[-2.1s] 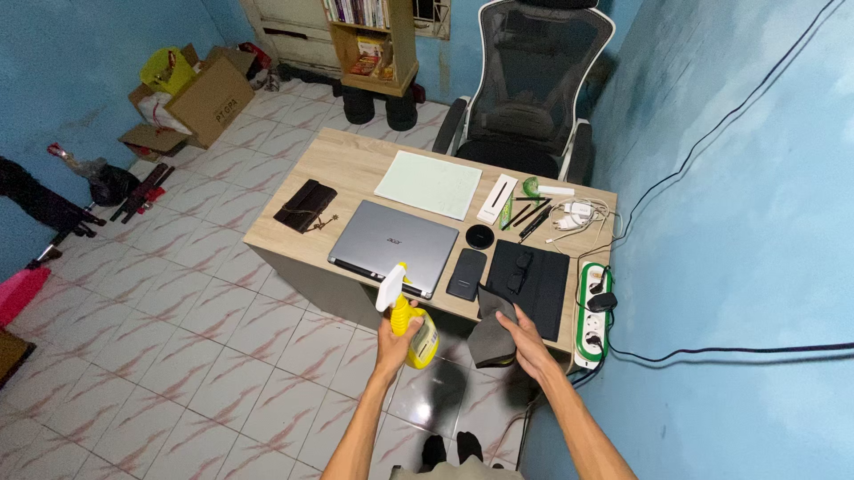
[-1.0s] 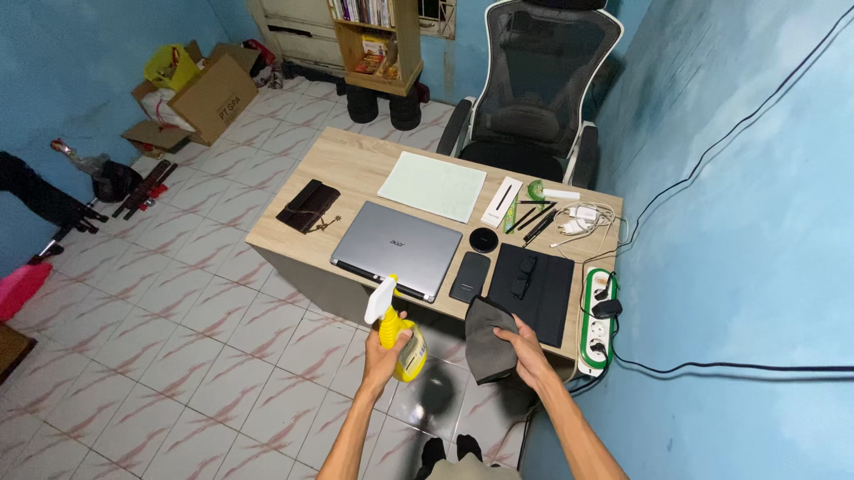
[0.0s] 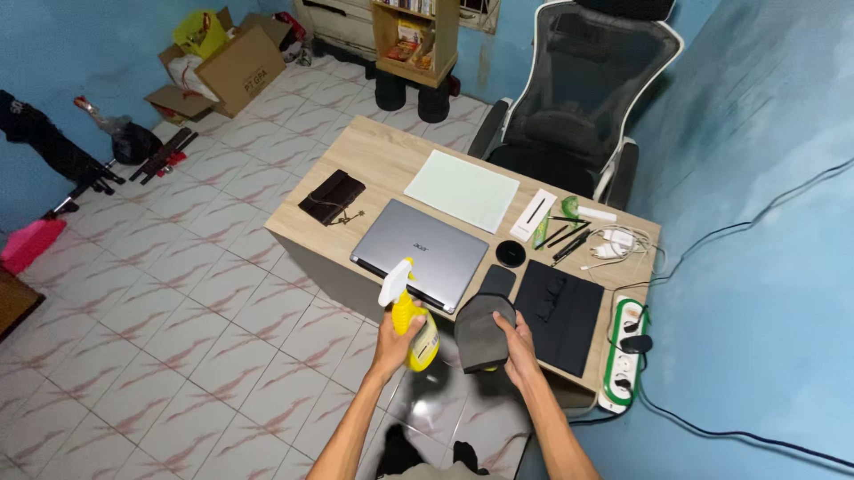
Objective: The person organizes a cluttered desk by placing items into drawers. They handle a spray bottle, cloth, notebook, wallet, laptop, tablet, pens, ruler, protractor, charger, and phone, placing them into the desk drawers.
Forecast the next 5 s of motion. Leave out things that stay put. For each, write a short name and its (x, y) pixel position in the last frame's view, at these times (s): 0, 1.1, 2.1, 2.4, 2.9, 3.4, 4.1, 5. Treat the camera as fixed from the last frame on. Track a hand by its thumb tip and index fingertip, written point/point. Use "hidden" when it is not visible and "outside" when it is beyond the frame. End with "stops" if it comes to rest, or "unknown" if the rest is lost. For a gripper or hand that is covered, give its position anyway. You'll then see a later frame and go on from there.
yellow spray bottle: (414, 321) (348, 165) (347, 144) stops
dark grey cloth: (480, 333) (410, 213) (384, 176) stops
narrow desk drawer: hidden hidden hidden hidden hidden hidden (400, 121) (406, 96)
left hand: (421, 317)/(412, 299) (355, 181)/(360, 176) (344, 163)/(357, 154) (336, 160)/(362, 148) (369, 145)/(372, 154) (399, 161)/(399, 178) (387, 154)/(398, 171) (410, 124)/(414, 134)
right hand: (497, 315)/(495, 309) (432, 210)/(428, 213) (334, 191)/(343, 194) (322, 177)/(333, 178) (353, 148)/(369, 151) (376, 157)/(389, 165) (378, 152)/(381, 163) (379, 162)/(384, 175)

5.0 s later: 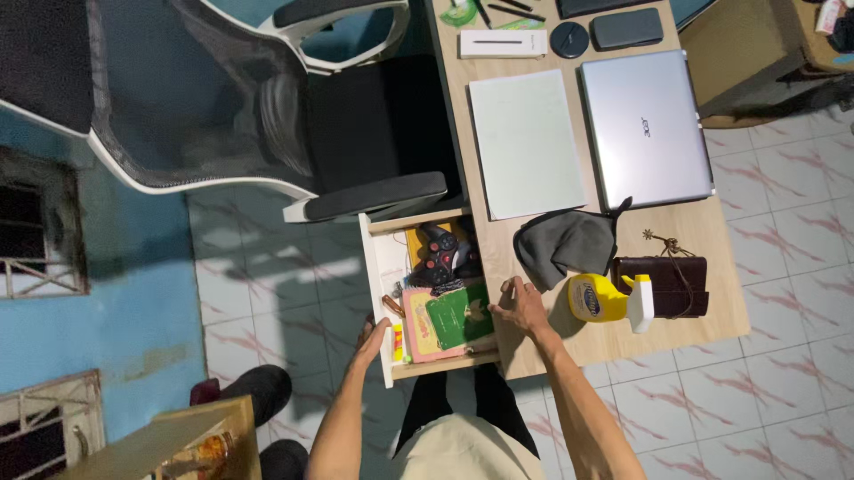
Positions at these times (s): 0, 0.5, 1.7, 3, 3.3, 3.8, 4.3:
blue notebook with pale back: (527, 144) (527, 144) (515, 148) (383, 302) (405, 312) (441, 307) (449, 309)
left hand: (390, 317)/(386, 312) (468, 229)/(462, 222) (494, 210)/(480, 185) (325, 288)/(327, 265) (356, 308)/(352, 281) (409, 310)/(402, 281) (417, 318)/(398, 296)
right hand: (490, 308)/(507, 287) (497, 301)/(512, 287) (542, 209)/(538, 198) (478, 324)/(458, 324) (470, 341)/(488, 332) (485, 356)/(498, 343) (480, 354)/(491, 343)

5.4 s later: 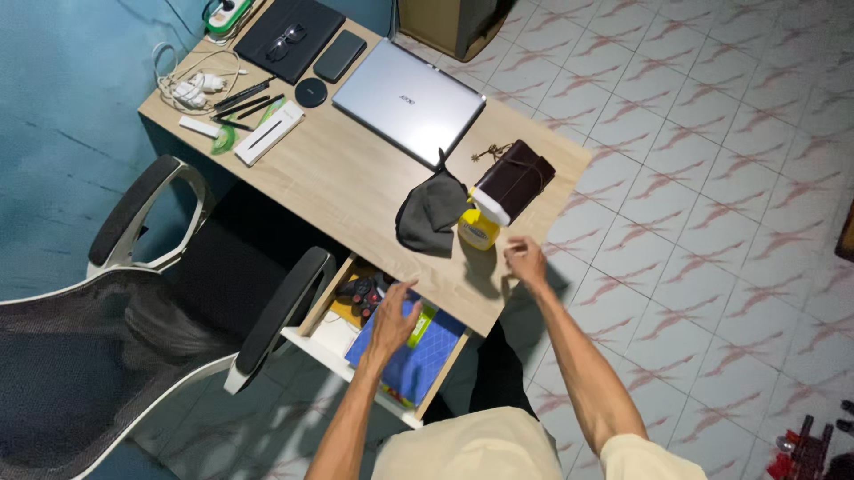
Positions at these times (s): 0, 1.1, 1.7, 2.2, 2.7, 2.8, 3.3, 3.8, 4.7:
brown leather wallet: (516, 179) (500, 158) (377, 173) (341, 302) (359, 387) (363, 383) (338, 390) (354, 377) (425, 334)
left hand: (418, 305)/(414, 281) (484, 174)/(472, 153) (368, 201)/(346, 191) (332, 311)/(306, 297) (357, 384)/(339, 355) (357, 394)/(338, 366) (335, 387)/(318, 369) (344, 376)/(339, 360) (412, 335)/(400, 322)
right hand: (509, 252)/(510, 241) (513, 150)/(522, 147) (393, 151)/(387, 124) (365, 254)/(364, 247) (348, 343)/(344, 342) (350, 318)/(345, 317) (364, 322)/(366, 321) (370, 318)/(362, 293) (450, 352)/(454, 341)

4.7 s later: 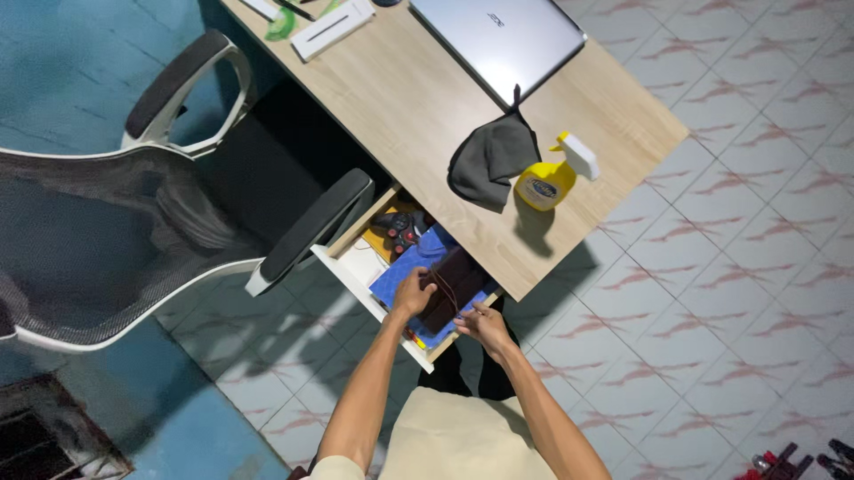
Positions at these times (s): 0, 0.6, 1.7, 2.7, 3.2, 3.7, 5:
brown leather wallet: (450, 289) (464, 284) (476, 275) hidden hidden hidden hidden
narrow desk drawer: (408, 277) (408, 277) (418, 267) (432, 236) hidden hidden hidden
black and white mesh office chair: (180, 213) (180, 213) (180, 213) (180, 213) (189, 226) (180, 247) (30, 358)
left hand: (435, 287)/(425, 272) (454, 272)/(440, 255) (407, 317)/(397, 296) (397, 261)/(375, 232) (364, 240)/(339, 206) (357, 259)/(337, 236) (218, 363)/(205, 332)
right hand: (471, 312)/(476, 302) (465, 323)/(463, 299) (427, 349)/(428, 327) (448, 286)/(451, 254) (374, 219)/(351, 191) (372, 221)/(356, 205) (240, 327)/(233, 302)

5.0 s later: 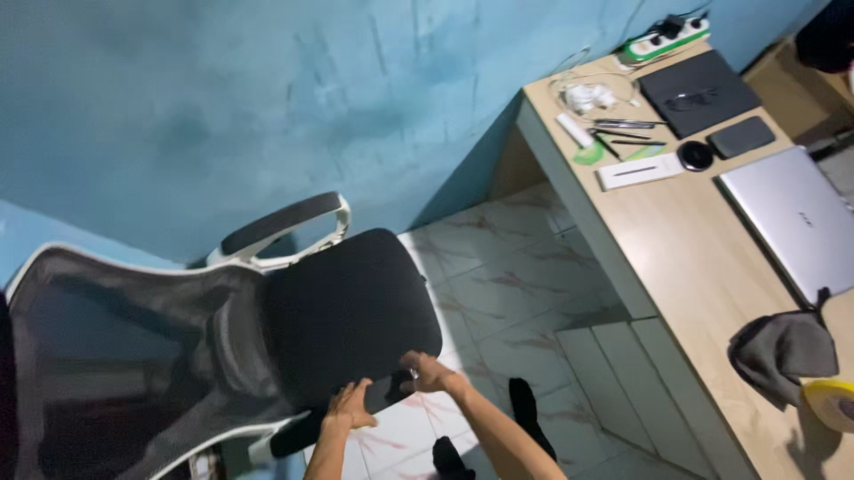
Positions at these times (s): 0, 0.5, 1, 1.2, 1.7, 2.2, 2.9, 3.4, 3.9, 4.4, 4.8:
silver Acer laptop: (798, 223) (798, 223) (798, 223) (798, 223) (798, 223) (798, 223) (798, 223) (798, 223) (798, 223) (798, 223) (767, 204)
wide desk drawer: (584, 213) (567, 213) (554, 213) (549, 211) (536, 218) (510, 230) stops
black and white mesh office chair: (233, 347) (384, 244) (384, 244) (384, 244) (384, 244) (384, 244) (384, 244) (384, 244) hidden hidden hidden
left hand: (373, 420)/(366, 379) (547, 279)/(534, 268) (537, 242)/(534, 255) (542, 243)/(547, 259) (529, 272)/(528, 285) (498, 282)/(496, 293) (491, 236)/(487, 221) (504, 223)/(507, 216) (502, 180)/(509, 176) (650, 190)/(648, 176) (688, 186)/(663, 175)
right hand: (406, 390)/(403, 360) (561, 269)/(574, 257) (584, 263)/(599, 249) (586, 263)/(602, 251) (531, 297)/(541, 281) (496, 319)/(498, 300) (504, 288)/(508, 287) (536, 280)/(539, 276) (587, 237)/(582, 240) (715, 263)/(735, 289) (758, 278)/(780, 303)

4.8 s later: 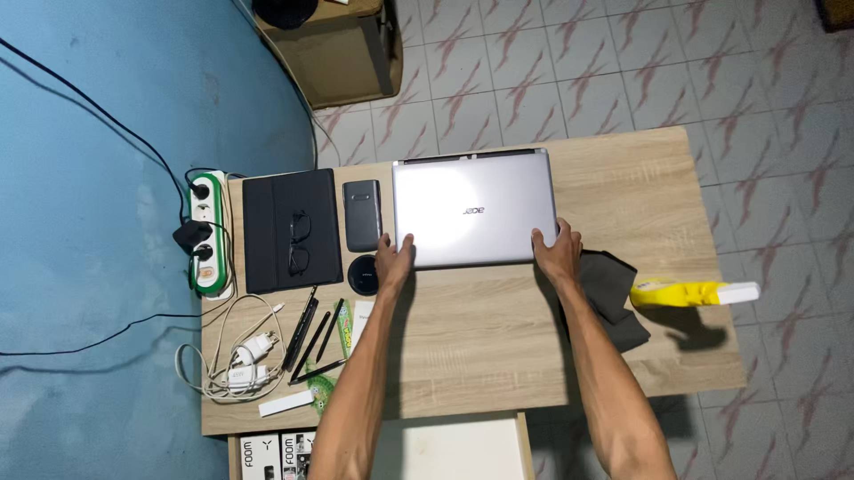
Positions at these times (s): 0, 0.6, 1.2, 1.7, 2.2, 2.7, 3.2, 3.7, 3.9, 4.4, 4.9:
silver Acer laptop: (474, 209) (463, 237) outside outside (435, 470) (438, 469) (433, 465) (433, 449) (435, 457) (437, 452) (439, 450)
left hand: (412, 236)/(384, 236) (403, 256)/(386, 263) outside/(349, 475) outside/(366, 469) (380, 471)/(367, 461) (388, 474)/(381, 456) (388, 479)/(363, 451) (378, 470)/(360, 440) (385, 453)/(363, 419) (400, 417)/(389, 390) (399, 413)/(390, 398)
right hand: (533, 232)/(561, 221) (533, 248)/(543, 271) (515, 473)/(524, 464) (516, 472)/(534, 476) (519, 475)/outside outside/(528, 470) (475, 427)/(484, 398) (465, 403)/(482, 392) stops

